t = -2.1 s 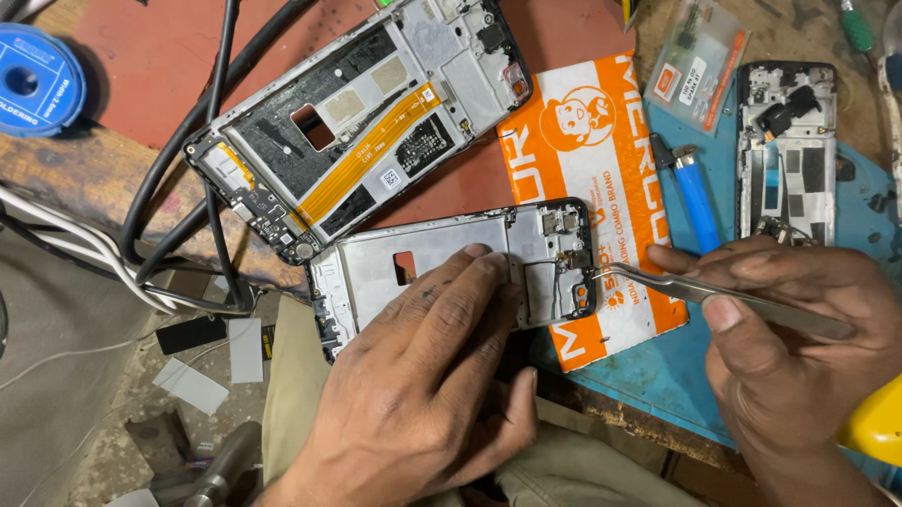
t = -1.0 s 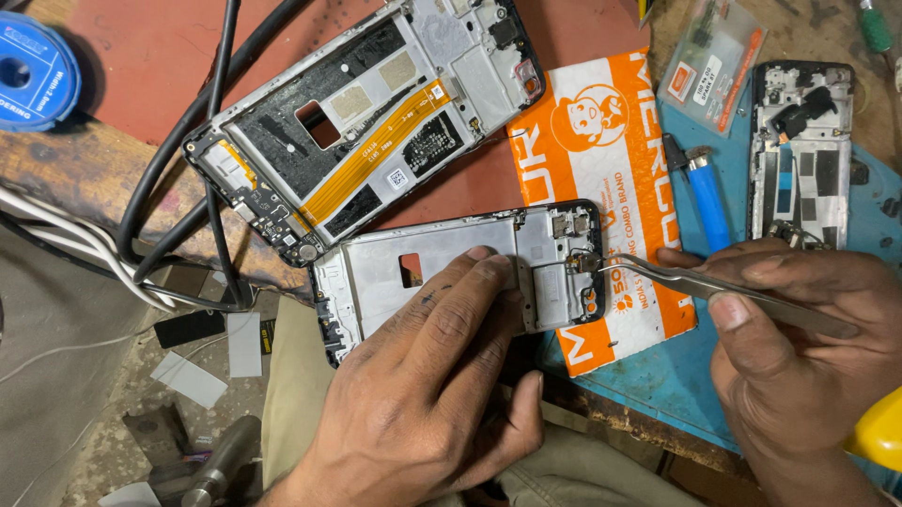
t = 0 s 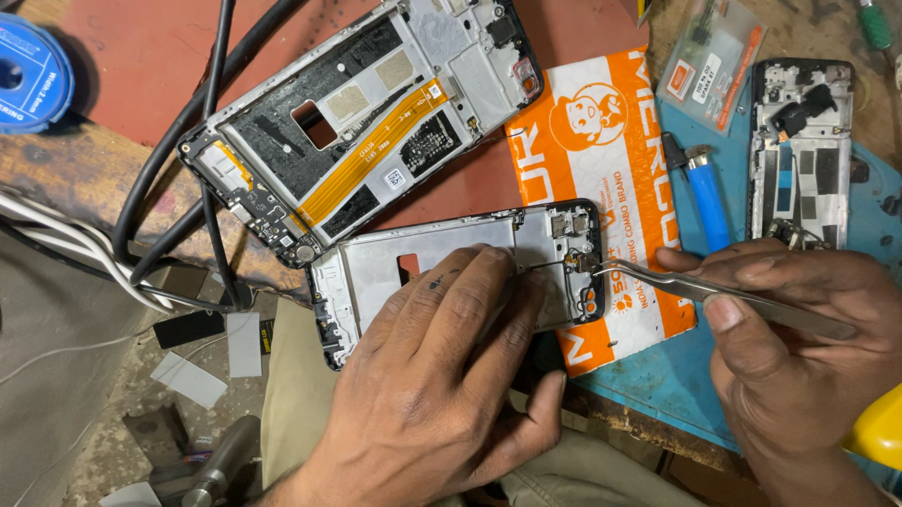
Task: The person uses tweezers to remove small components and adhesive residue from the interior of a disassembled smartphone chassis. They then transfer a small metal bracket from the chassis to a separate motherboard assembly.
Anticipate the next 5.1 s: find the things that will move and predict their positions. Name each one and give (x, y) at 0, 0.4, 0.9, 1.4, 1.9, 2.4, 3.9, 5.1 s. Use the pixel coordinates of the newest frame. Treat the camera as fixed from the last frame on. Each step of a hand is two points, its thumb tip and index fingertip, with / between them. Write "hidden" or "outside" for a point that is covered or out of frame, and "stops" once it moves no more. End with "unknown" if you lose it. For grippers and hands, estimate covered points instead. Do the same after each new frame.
curved metal tweezers: (727, 296) (684, 309) (673, 320) (618, 323) (623, 323) (615, 328) (618, 346) (638, 332)
bare silver phone chassis: (457, 283) (449, 299) (446, 312) (437, 325) (439, 329) (432, 335) (424, 342) (426, 341)
left hand: (547, 380)/(529, 285) (529, 390)/(521, 301) (530, 399)/(523, 304) (511, 394)/(502, 315) (513, 410)/(491, 318) (510, 411)/(487, 326) (508, 405)/(500, 328) (511, 403)/(498, 319)
right hand: (723, 292)/(755, 295) (679, 308)/(703, 310) (666, 321)/(686, 314) (615, 326)/(636, 318) (619, 324)/(639, 316) (613, 328)/(631, 319) (614, 345)/(636, 340) (634, 339)/(656, 342)

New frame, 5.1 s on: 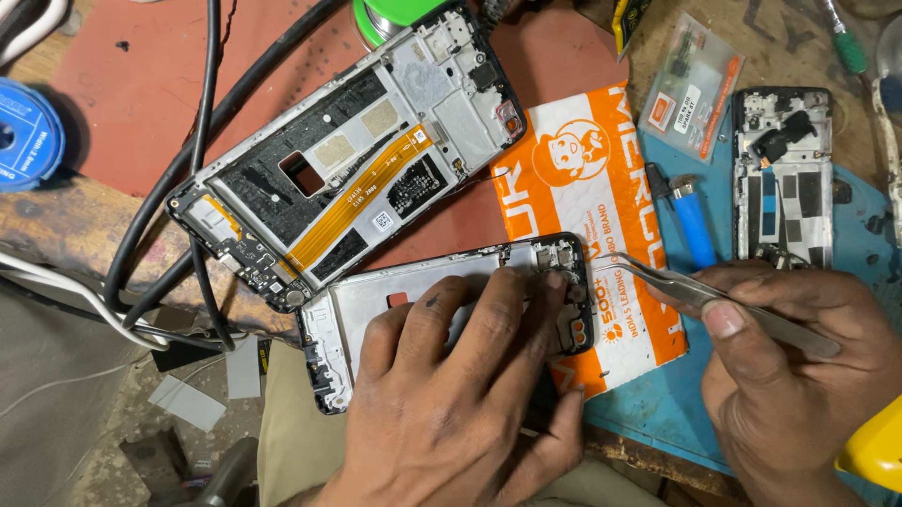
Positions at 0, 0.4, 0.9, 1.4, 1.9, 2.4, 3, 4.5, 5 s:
curved metal tweezers: (722, 301) (709, 333) (698, 346) (705, 355) (701, 356) (702, 356) stops
left hand: (565, 399)/(545, 285) (537, 416)/(527, 331) (530, 408)/(524, 332) (530, 407)/(528, 330) (533, 403)/(535, 341) (555, 440)/(559, 358) (528, 426)/(515, 343) (521, 427)/(558, 324) (524, 434)/(558, 321)
right hand: (717, 312)/(748, 314) (709, 329)/(738, 331) (682, 342)/(713, 341) (693, 351)/(722, 350) (691, 365)/(716, 351) (689, 360)/(714, 348) (701, 347)/(732, 344) (697, 348)/(726, 348) (702, 346)/(734, 339)

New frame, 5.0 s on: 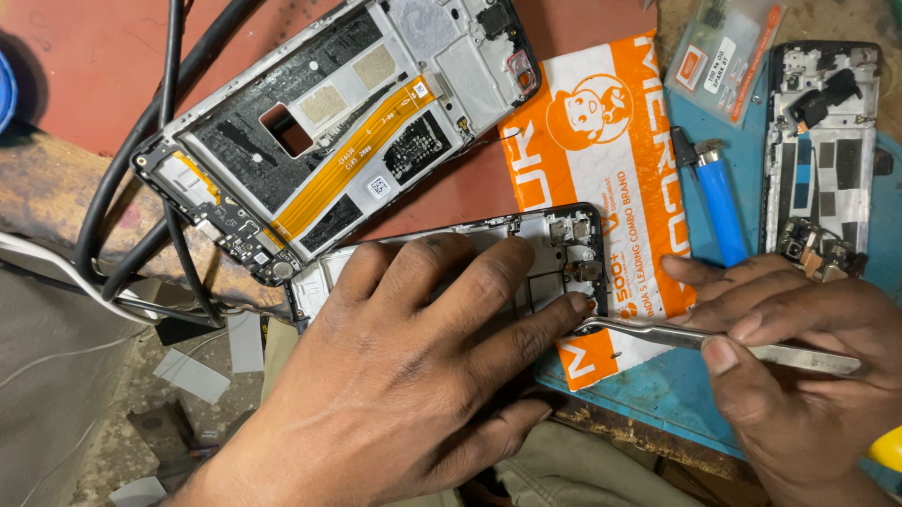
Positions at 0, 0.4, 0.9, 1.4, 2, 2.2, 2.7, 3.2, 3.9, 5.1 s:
curved metal tweezers: (722, 344) (719, 341) (718, 342) (730, 337) (738, 333) (721, 330) (717, 327) (734, 328) (730, 326) (775, 316)
left hand: (530, 416)/(568, 302) (530, 420)/(566, 306) (534, 422)/(570, 302) (532, 449)/(562, 320) (537, 454)/(558, 335) (533, 461)/(552, 351) (536, 458)/(547, 346) (549, 447)/(554, 304) (543, 458)/(548, 308) (557, 429)/(565, 309)
right hand: (717, 329)/(751, 322) (709, 333)/(743, 339) (707, 332)/(738, 330) (728, 329)/(760, 329) (736, 318)/(768, 323) (719, 322)/(753, 325) (712, 322)/(750, 323) (731, 314)/(777, 324) (733, 312)/(769, 317) (785, 303)/(813, 320)

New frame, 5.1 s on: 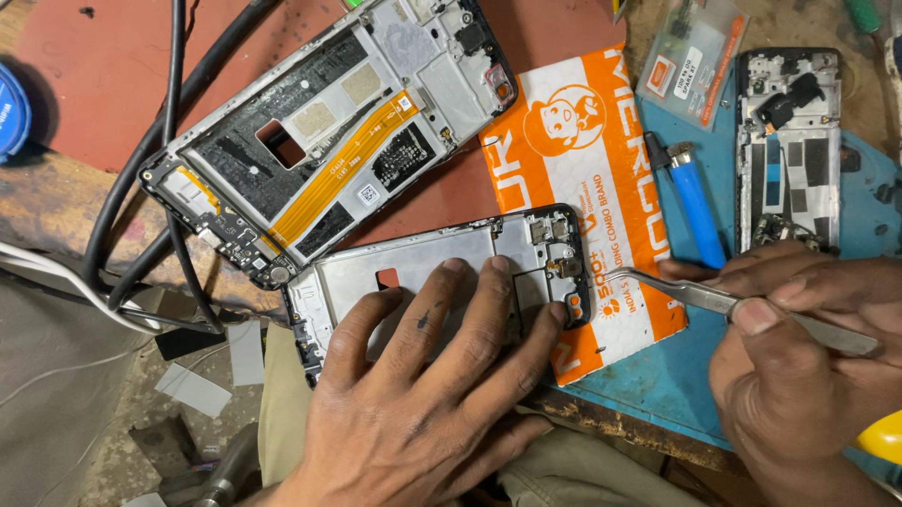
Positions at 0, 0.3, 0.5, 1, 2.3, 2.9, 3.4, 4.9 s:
curved metal tweezers: (747, 310) (747, 309) (744, 308) (761, 294) (813, 227) (652, 278) (640, 302) (648, 288)
bare silver phone chassis: (438, 296) (438, 295) (439, 296) (445, 290) (537, 273) (575, 259) stops
left hand: (546, 423)/(549, 309) (557, 428)/(558, 304) (575, 431)/(585, 307) (478, 370)/(455, 227) (558, 360)/(489, 288) (450, 371)/(417, 362) (476, 344)/(445, 326) (469, 331)/(446, 324)
right hand: (755, 297)/(781, 313) (745, 293)/(773, 309) (741, 292)/(768, 311) (783, 295)/(792, 305) (791, 279)/(785, 272) (616, 284)/(628, 256) (608, 311)/(616, 271) (612, 306)/(607, 274)

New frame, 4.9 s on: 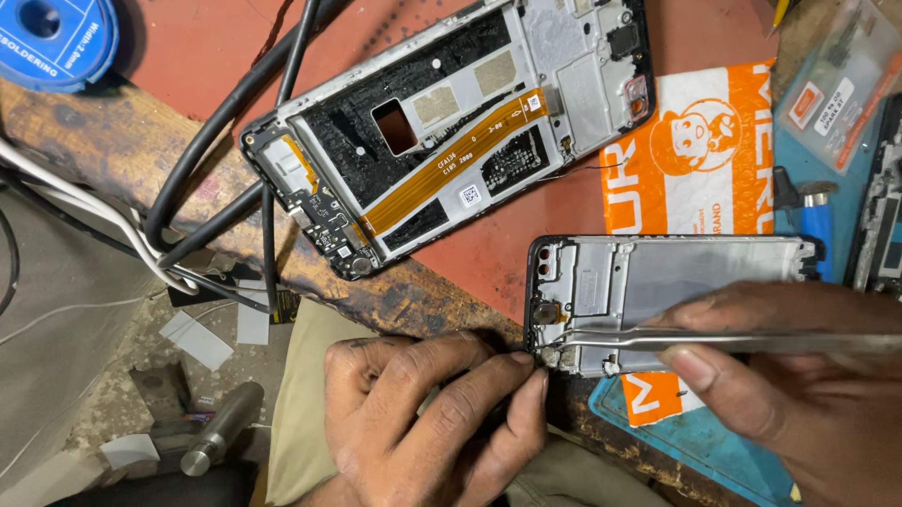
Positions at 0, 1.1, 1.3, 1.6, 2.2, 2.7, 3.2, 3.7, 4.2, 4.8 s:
curved metal tweezers: (733, 341) (702, 297) (702, 299) (702, 303) (710, 317) (713, 324) (720, 322) (719, 329) (723, 322) (736, 343)
left hand: (536, 364)/(520, 357) (538, 379)/(518, 368) (538, 379)/(513, 367) (539, 380)/(514, 368) (535, 377)/(503, 362) (539, 381)/(527, 347) (543, 383)/(529, 359) (543, 385)/(527, 353) (546, 393)/(532, 371) (539, 403)/(522, 390)
right hand: (684, 352)/(686, 316) (692, 311)/(736, 262) (692, 311)/(743, 263) (690, 320)/(737, 272) (693, 335)/(736, 274) (702, 345)/(744, 288) (704, 339)/(750, 282) (708, 343)/(750, 289) (708, 327)/(761, 273) (704, 355)/(775, 297)

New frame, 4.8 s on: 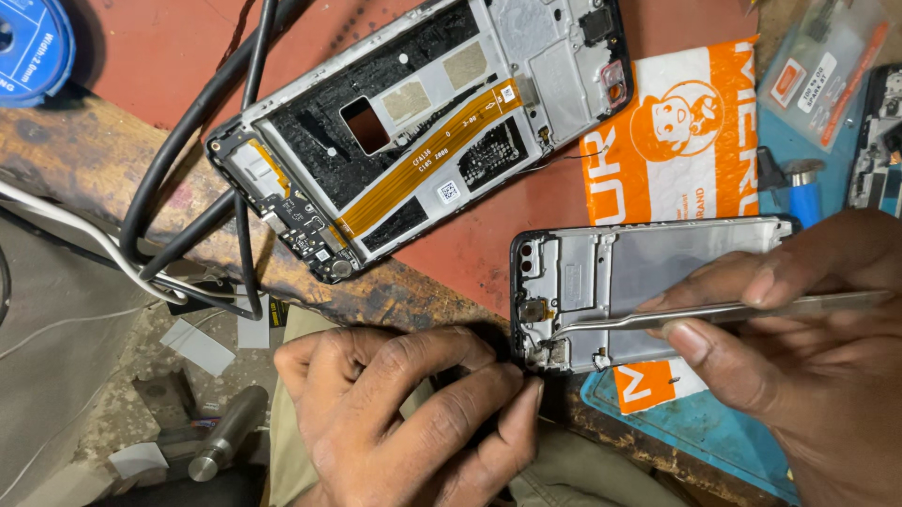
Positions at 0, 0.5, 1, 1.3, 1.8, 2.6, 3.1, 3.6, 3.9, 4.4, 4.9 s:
curved metal tweezers: (722, 313) (718, 318) (721, 319) (724, 320) (723, 324) (723, 324) (724, 324) (716, 333) (711, 337) (708, 335) (704, 343)
left hand: (528, 381)/(508, 367) (531, 385)/(513, 363) (541, 369)/(515, 343) (537, 363)/(519, 343) (538, 370)/(521, 345) (539, 404)/(533, 369) (539, 404)/(519, 381) (549, 408)/(530, 370) (551, 424)/(513, 363) (537, 434)/(510, 380) (544, 432)/(519, 379)
right hand: (691, 326)/(757, 264) (686, 327)/(751, 266) (692, 327)/(759, 265) (689, 325)/(752, 262) (684, 335)/(753, 267) (683, 340)/(750, 271) (685, 338)/(756, 272) (674, 345)/(752, 283) (679, 352)/(750, 293) (671, 341)/(739, 286) (660, 356)/(710, 306)

